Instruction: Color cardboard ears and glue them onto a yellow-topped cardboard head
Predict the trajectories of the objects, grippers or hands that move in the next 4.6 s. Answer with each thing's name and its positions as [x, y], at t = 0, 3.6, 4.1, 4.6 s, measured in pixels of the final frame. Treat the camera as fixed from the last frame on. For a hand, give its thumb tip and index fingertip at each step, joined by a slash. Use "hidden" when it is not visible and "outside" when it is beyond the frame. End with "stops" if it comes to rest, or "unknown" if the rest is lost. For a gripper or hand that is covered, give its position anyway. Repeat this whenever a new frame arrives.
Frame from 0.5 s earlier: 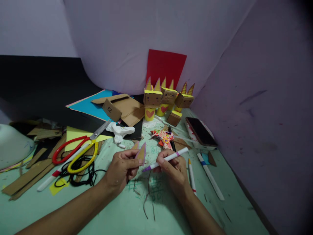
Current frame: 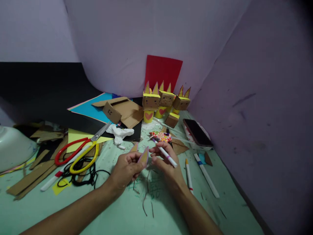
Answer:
white marker with purple tip: [165, 153] [199, 102] [198, 109] [185, 135]
purple-edged cardboard ear: [144, 157] [124, 151] stops
right hand: [153, 157]/[158, 146] [200, 103]/[196, 104] [204, 107]/[198, 108] [178, 129]/[178, 126]

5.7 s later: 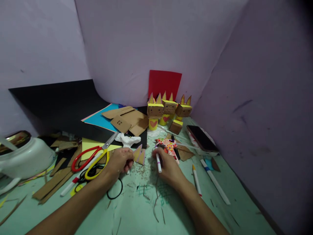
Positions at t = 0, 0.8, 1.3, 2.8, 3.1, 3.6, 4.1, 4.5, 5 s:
purple-edged cardboard ear: [137, 154] [135, 148] [129, 144] [135, 144] [133, 143] [134, 142] [146, 153] [147, 156] [160, 158]
yellow-topped cardboard head: [176, 127] [176, 127] [177, 126] [181, 153] [182, 154] [171, 166] [153, 175] stops
left hand: [134, 155]/[132, 159] [137, 153]/[134, 154] [133, 149]/[131, 148] [134, 150]/[134, 151] [133, 150]/[135, 148] [136, 149]/[136, 152] [146, 160]/[145, 164] [147, 163]/[147, 166] [148, 174]/[149, 160]
right hand: [160, 166]/[153, 156] [200, 142]/[198, 137] [181, 127]/[184, 120] [178, 159]/[195, 143] [181, 160]/[200, 145] [169, 178]/[177, 154] [152, 188]/[158, 154] [166, 172]/[171, 151] [157, 160]/[162, 143]

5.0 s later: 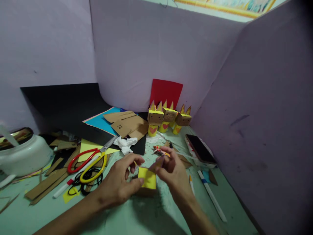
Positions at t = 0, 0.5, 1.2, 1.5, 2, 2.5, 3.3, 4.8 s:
purple-edged cardboard ear: [156, 165] [170, 163] [166, 165] [158, 165] [154, 168] [154, 168] [153, 166] hidden
purple-edged cardboard ear: [135, 163] [135, 163] [138, 155] [138, 154] [141, 166] [142, 166] [143, 164] [144, 159]
left hand: [143, 181]/[145, 167] [128, 155]/[130, 158] [137, 156]/[134, 158] [138, 159]/[141, 156] [139, 169]/[141, 170] [140, 170]/[142, 171] [141, 170]/[143, 169] [144, 163]/[140, 166]
right hand: [153, 167]/[159, 151] [167, 161]/[173, 150] [165, 165]/[170, 153] [157, 169]/[162, 152] [154, 171]/[157, 150] [153, 171]/[157, 153] [153, 171]/[157, 155] [152, 181]/[158, 150]

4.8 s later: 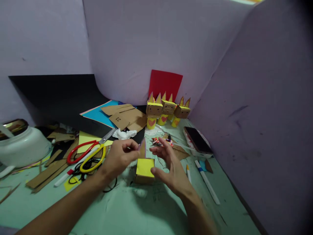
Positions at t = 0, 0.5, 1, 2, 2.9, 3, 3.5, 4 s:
purple-edged cardboard ear: [142, 149] [115, 127] [114, 128] [103, 123] [128, 137] [131, 138] [130, 139] [128, 138]
yellow-topped cardboard head: [145, 170] [182, 150] [144, 157] [145, 170] [143, 163] [144, 166] stops
colorful patterned glue gun: [161, 142] [161, 142] [161, 142] [161, 142] [161, 142] [161, 142] [166, 142] [171, 134]
left hand: [142, 153]/[139, 156] [116, 131]/[113, 133] [116, 131]/[112, 132] [104, 125]/[100, 128] [129, 141]/[125, 141] [131, 142]/[128, 141] [131, 143]/[128, 141] [130, 140]/[126, 142]
right hand: [150, 170]/[157, 141] [167, 159]/[188, 140] [169, 151]/[175, 137] [128, 141]/[127, 143] [139, 180]/[146, 145] [141, 186]/[150, 144] [167, 151]/[171, 157] [169, 146]/[168, 150]

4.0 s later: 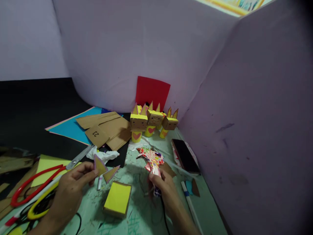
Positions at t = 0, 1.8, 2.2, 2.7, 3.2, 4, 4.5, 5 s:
purple-edged cardboard ear: [100, 166] [110, 170] [110, 171] [112, 171] stops
colorful patterned glue gun: [152, 160] [157, 201] [158, 200] [145, 206] [151, 203] [141, 203] [145, 200] [150, 202]
left hand: [101, 170]/[96, 172] [111, 174]/[113, 172] [112, 173]/[113, 172] [114, 175]/[114, 174] stops
right hand: [150, 174]/[150, 178] [155, 222]/[151, 203] [155, 215]/[154, 191] [139, 221]/[134, 204] [144, 221]/[145, 216] [137, 219]/[133, 203] [140, 218]/[139, 204] [145, 218]/[143, 206]

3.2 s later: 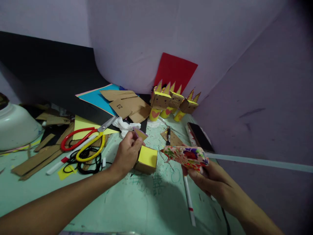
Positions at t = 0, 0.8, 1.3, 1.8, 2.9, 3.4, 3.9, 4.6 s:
purple-edged cardboard ear: [140, 135] [141, 136] [141, 136] [141, 136] [142, 137] [150, 136] [160, 147] [161, 149]
colorful patterned glue gun: [186, 157] [174, 158] [176, 157] [183, 157] [174, 156] [189, 145] [179, 145] [179, 145]
left hand: [142, 137]/[141, 137] [143, 138]/[142, 138] [143, 138]/[142, 138] [144, 139]/[142, 137] [144, 139]/[142, 138] [149, 141]/[148, 141] [156, 147]/[155, 150] [157, 150]/[157, 152]
right hand: [183, 167]/[177, 167] [173, 167]/[165, 159] [175, 168]/[168, 162] [181, 166]/[174, 162] [174, 167]/[172, 167] [189, 157]/[177, 155] [172, 157]/[167, 149] [173, 156]/[167, 149]

